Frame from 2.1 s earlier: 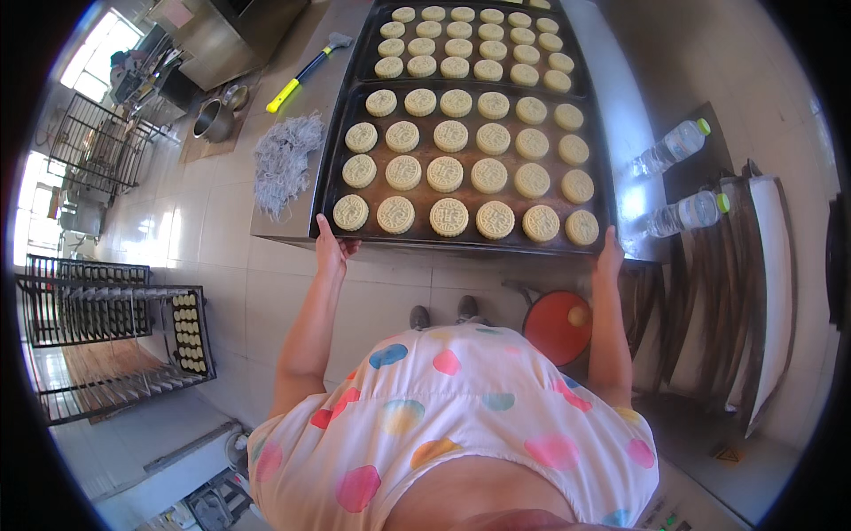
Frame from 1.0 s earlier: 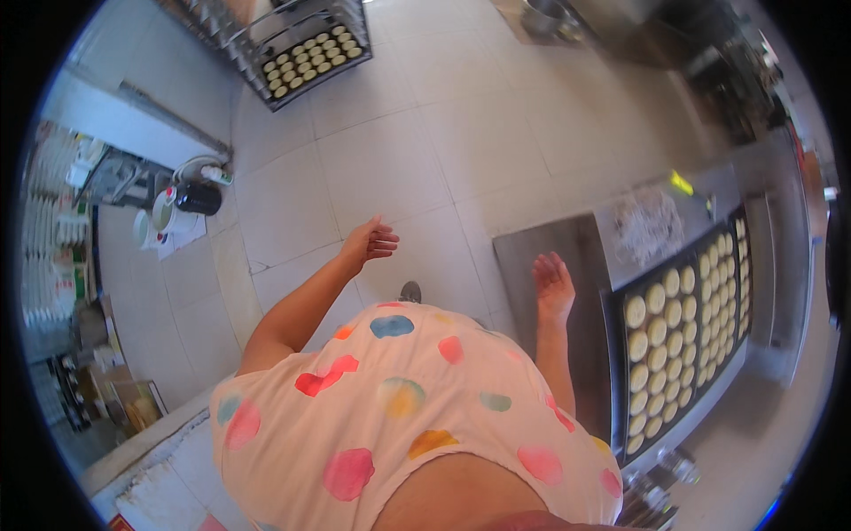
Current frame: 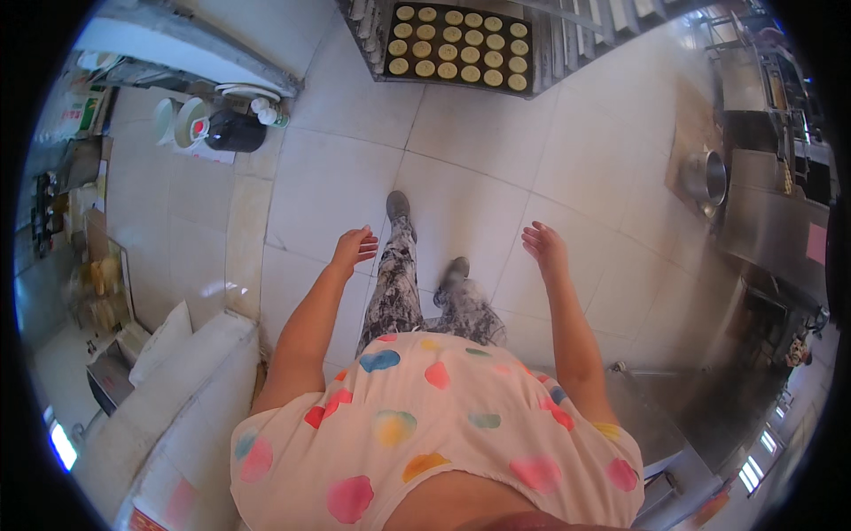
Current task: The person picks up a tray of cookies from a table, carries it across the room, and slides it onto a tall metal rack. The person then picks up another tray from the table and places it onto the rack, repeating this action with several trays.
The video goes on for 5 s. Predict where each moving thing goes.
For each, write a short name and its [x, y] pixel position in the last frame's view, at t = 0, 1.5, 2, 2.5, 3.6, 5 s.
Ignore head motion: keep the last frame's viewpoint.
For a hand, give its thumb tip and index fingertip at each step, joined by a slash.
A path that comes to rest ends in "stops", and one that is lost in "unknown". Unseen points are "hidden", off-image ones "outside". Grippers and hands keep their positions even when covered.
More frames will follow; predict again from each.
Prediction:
black baking tray of cookies: [459, 46] [454, 100] [453, 133] [453, 207] [462, 315] [432, 335]
left hand: [366, 230]/[369, 238] [358, 111]/[372, 116] [361, 133]/[364, 145] [329, 213]/[334, 226] [367, 157]/[388, 167] [425, 158]/[425, 174]
right hand: [543, 228]/[535, 224] [552, 133]/[536, 133] [544, 157]/[542, 176] [555, 245]/[548, 266] [464, 442]/[464, 426] [392, 445]/[389, 436]

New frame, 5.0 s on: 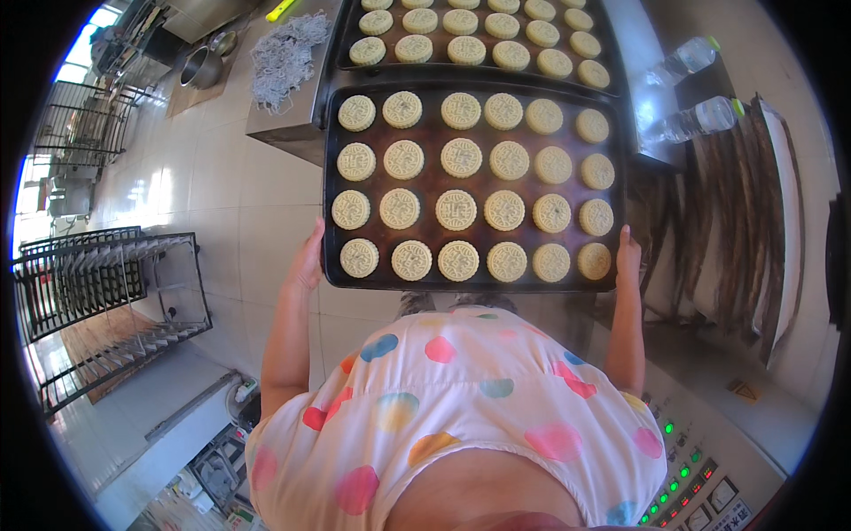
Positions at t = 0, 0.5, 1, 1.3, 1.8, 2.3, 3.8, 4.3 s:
right hand: [624, 224]/[620, 233] [613, 181]/[624, 175] [442, 120]/[453, 86] [448, 121]/[456, 98] [500, 104]/[507, 93] [505, 118]/[512, 89] [527, 106]/[527, 101] [558, 109]/[560, 107]

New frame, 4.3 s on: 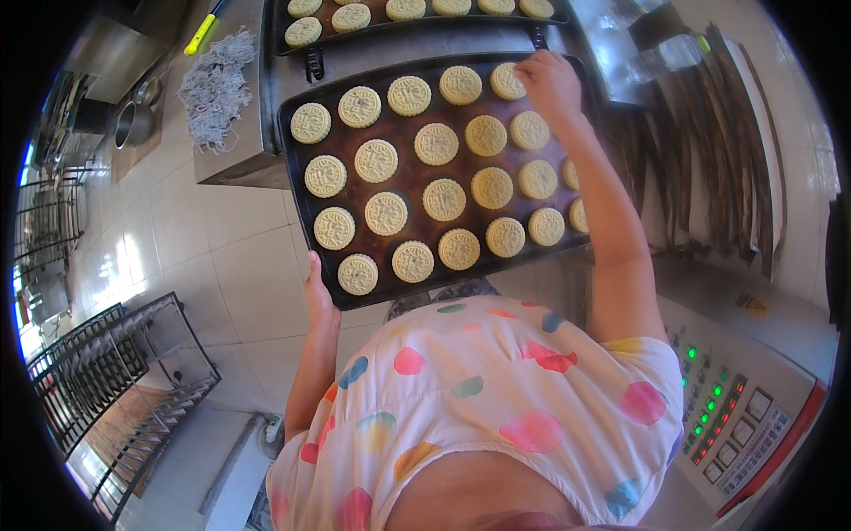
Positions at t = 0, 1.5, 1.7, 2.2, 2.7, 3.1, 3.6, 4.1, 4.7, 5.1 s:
black baking tray of cookies: [447, 170] [459, 167] [461, 159] [458, 154] [459, 154] [456, 149] [466, 148] [460, 144] [462, 138] [462, 137]
left hand: [312, 253]/[332, 249] [304, 238]/[319, 233] [304, 232]/[320, 235] [304, 225]/[321, 227] [301, 216]/[311, 219] [295, 209]/[303, 212] [303, 215]/[310, 220] [304, 215]/[314, 222] [308, 210]/[321, 221] [307, 208]/[318, 219]
right hand: [524, 74]/[526, 71] [614, 192]/[603, 193] [612, 191]/[603, 193] [609, 190]/[597, 189] [606, 191]/[597, 190] [603, 190]/[597, 189] [606, 187]/[600, 186] [606, 181]/[597, 181] stops

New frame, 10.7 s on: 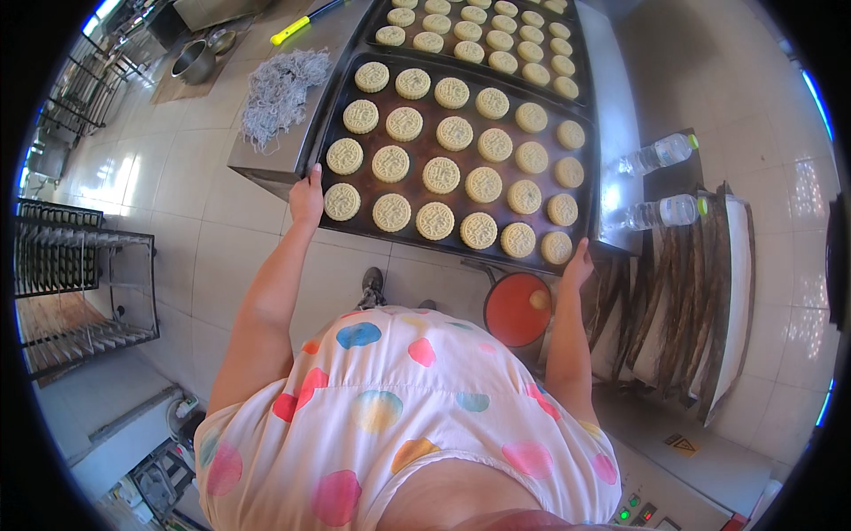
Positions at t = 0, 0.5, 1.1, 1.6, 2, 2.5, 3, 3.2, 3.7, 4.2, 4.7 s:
black baking tray of cookies: [465, 159] [464, 159] [465, 159] [465, 158] [463, 158] [462, 156] [466, 141] [472, 130] [474, 119] [468, 115] [461, 113]
left hand: [317, 165]/[315, 186] [317, 165]/[315, 187] [317, 164]/[315, 188] [317, 165]/[315, 187] [318, 163]/[315, 185] [334, 217]/[353, 224] [346, 198]/[355, 194] [357, 184]/[363, 186] [359, 173]/[365, 175] [366, 176]/[367, 175] [348, 177]/[359, 180]
right hand: [585, 238]/[578, 243] [585, 237]/[579, 242] [585, 237]/[579, 242] [585, 237]/[579, 242] [584, 235]/[576, 242] [559, 262]/[546, 262] [561, 246]/[557, 246] [563, 234]/[559, 234] [562, 221]/[557, 221] [535, 219]/[522, 214] [396, 192]/[382, 196]

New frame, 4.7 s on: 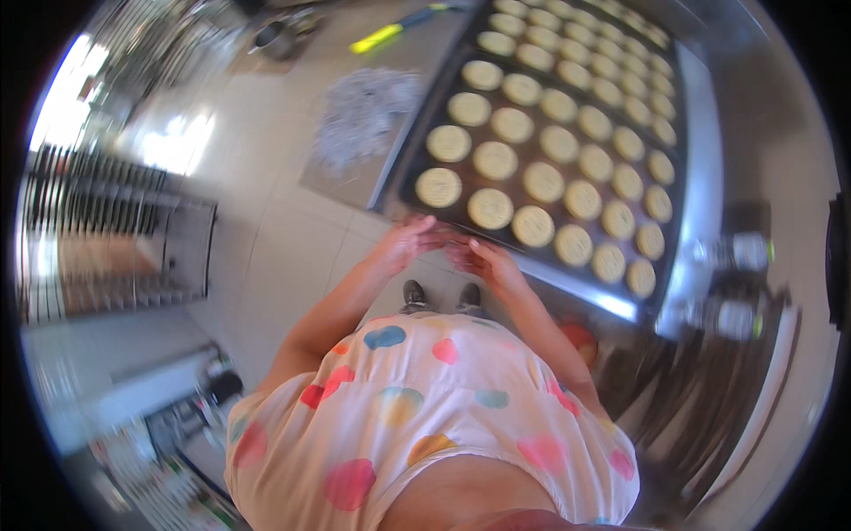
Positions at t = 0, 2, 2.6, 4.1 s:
tall metal wheeled rack: [120, 252] [120, 252] [96, 231] [132, 242]
left hand: [431, 219]/[441, 219] [117, 319]/[122, 317] [89, 321]/[93, 312] [87, 310]/[92, 301]
right hand: [476, 244]/[462, 242] [117, 142]/[122, 146] [100, 152]/[103, 156] [130, 144]/[131, 153]

